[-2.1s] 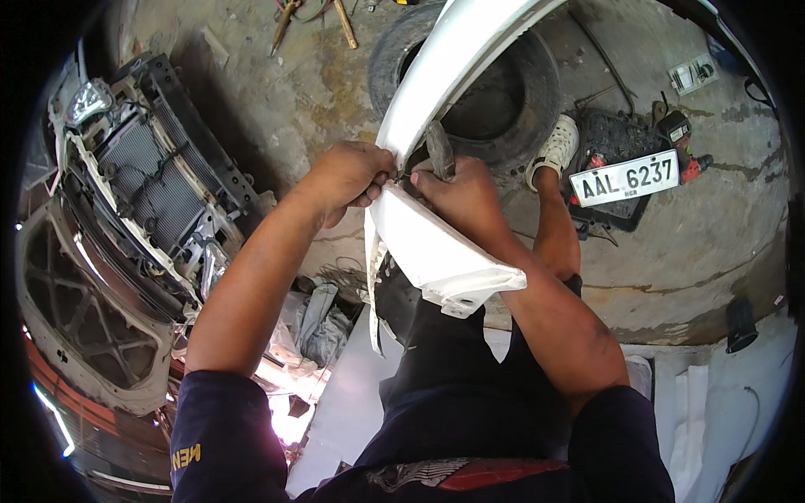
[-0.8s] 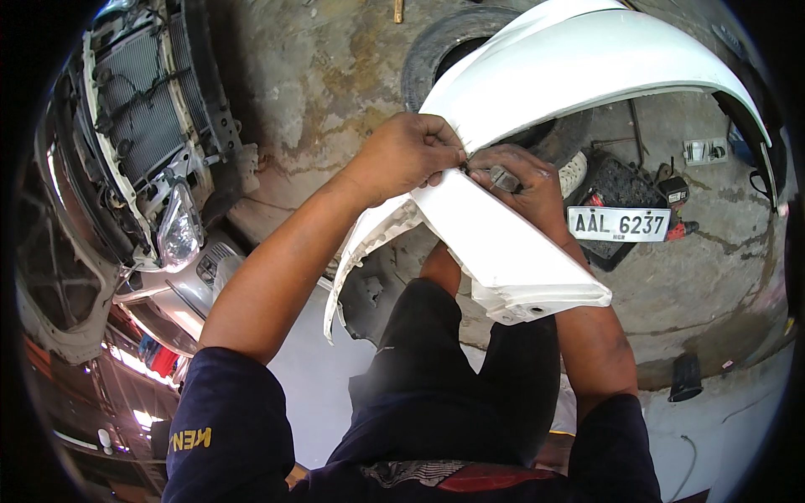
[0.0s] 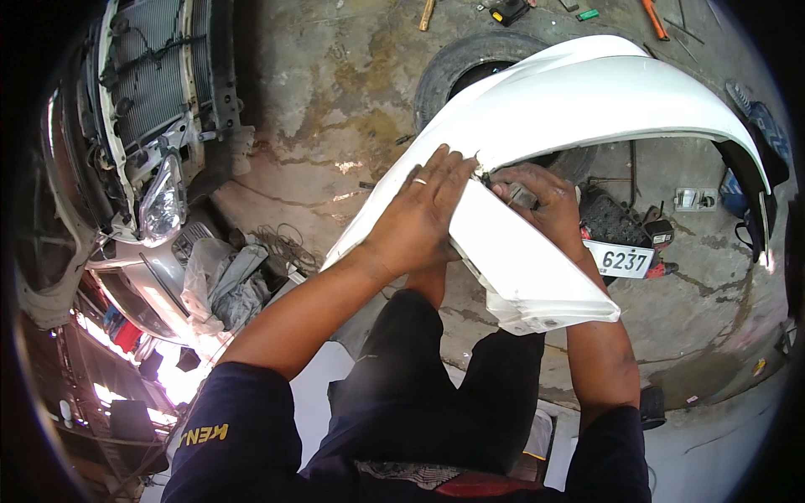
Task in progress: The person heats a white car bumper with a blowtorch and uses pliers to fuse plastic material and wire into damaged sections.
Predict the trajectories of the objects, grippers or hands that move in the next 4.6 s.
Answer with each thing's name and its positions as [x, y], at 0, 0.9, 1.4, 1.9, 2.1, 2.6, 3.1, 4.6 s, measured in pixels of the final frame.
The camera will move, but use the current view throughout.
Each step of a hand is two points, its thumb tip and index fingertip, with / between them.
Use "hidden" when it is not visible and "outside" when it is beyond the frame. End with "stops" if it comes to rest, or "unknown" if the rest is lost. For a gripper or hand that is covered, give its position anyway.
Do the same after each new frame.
white car bumper: [528, 113] [522, 130] [517, 131] [550, 111] [553, 106] [551, 121] [564, 134] [537, 134]
red-handled pliers: [521, 196] [535, 195] [528, 213] [486, 192] [486, 180] [533, 205] [521, 222] [500, 230]
left hand: [457, 243]/[468, 160] [465, 241]/[479, 169] [464, 244]/[478, 169] [453, 239]/[471, 174] [452, 238]/[471, 172] [463, 246]/[480, 178] [466, 293]/[493, 188] [485, 194]/[490, 192]
right hand: [496, 197]/[497, 177] [511, 207]/[505, 189] [510, 207]/[507, 184] [498, 205]/[492, 174] [488, 198]/[495, 171] [501, 210]/[495, 197] [496, 226]/[490, 209] [475, 229]/[494, 197]

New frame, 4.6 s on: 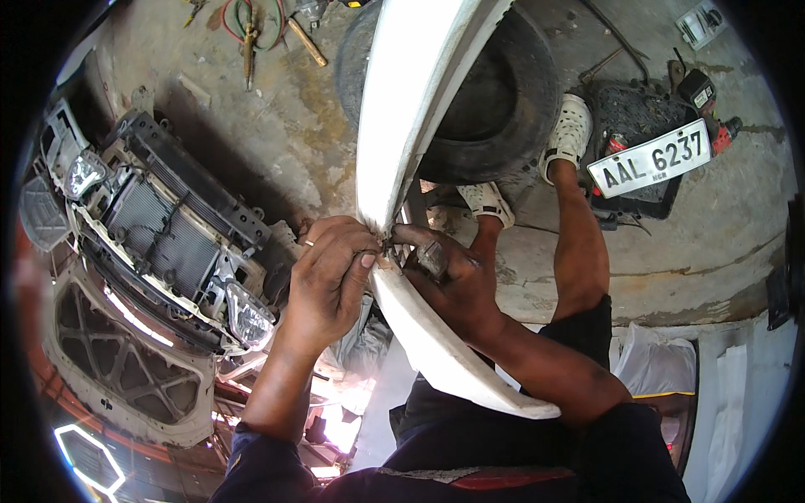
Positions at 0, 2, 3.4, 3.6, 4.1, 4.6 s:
white car bumper: [400, 126] [391, 125] [359, 136] [346, 135] [382, 119] [372, 93]
red-handled pliers: [434, 258] [424, 259] [426, 237] [434, 223] [484, 238] [514, 254]
left hand: [369, 251]/[373, 246] [376, 260]/[381, 250] [362, 250]/[358, 248] [350, 243]/[352, 250] [365, 238]/[371, 244] [353, 233]/[350, 237]
right hand: [402, 277]/[404, 230] [414, 262]/[402, 236] [397, 268]/[398, 235] [409, 252]/[404, 225] [478, 235]/[476, 196] [519, 266]/[509, 236]

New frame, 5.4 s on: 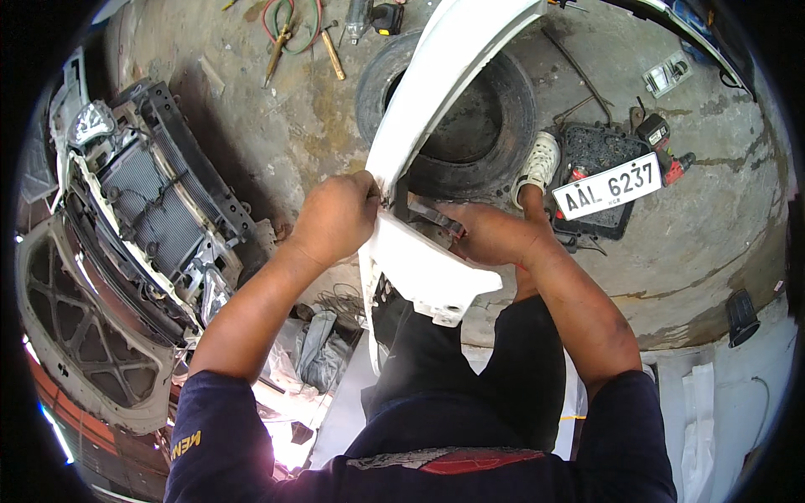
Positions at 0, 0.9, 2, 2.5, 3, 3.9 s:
white car bumper: [415, 107] [389, 106] [411, 109] [405, 103] [421, 107] [408, 99]
red-handled pliers: [447, 224] [419, 210] [427, 208] [415, 209] [422, 211] [517, 280]
left hand: [373, 203]/[367, 197] [343, 194]/[343, 185] [377, 194]/[375, 194] [365, 191]/[365, 190] [380, 199]/[378, 199] [373, 184]/[373, 180]
right hand: [455, 241]/[434, 220] [435, 231]/[422, 220] [430, 234]/[422, 220] [419, 235]/[411, 220] [431, 225]/[422, 217] [472, 253]/[464, 214]

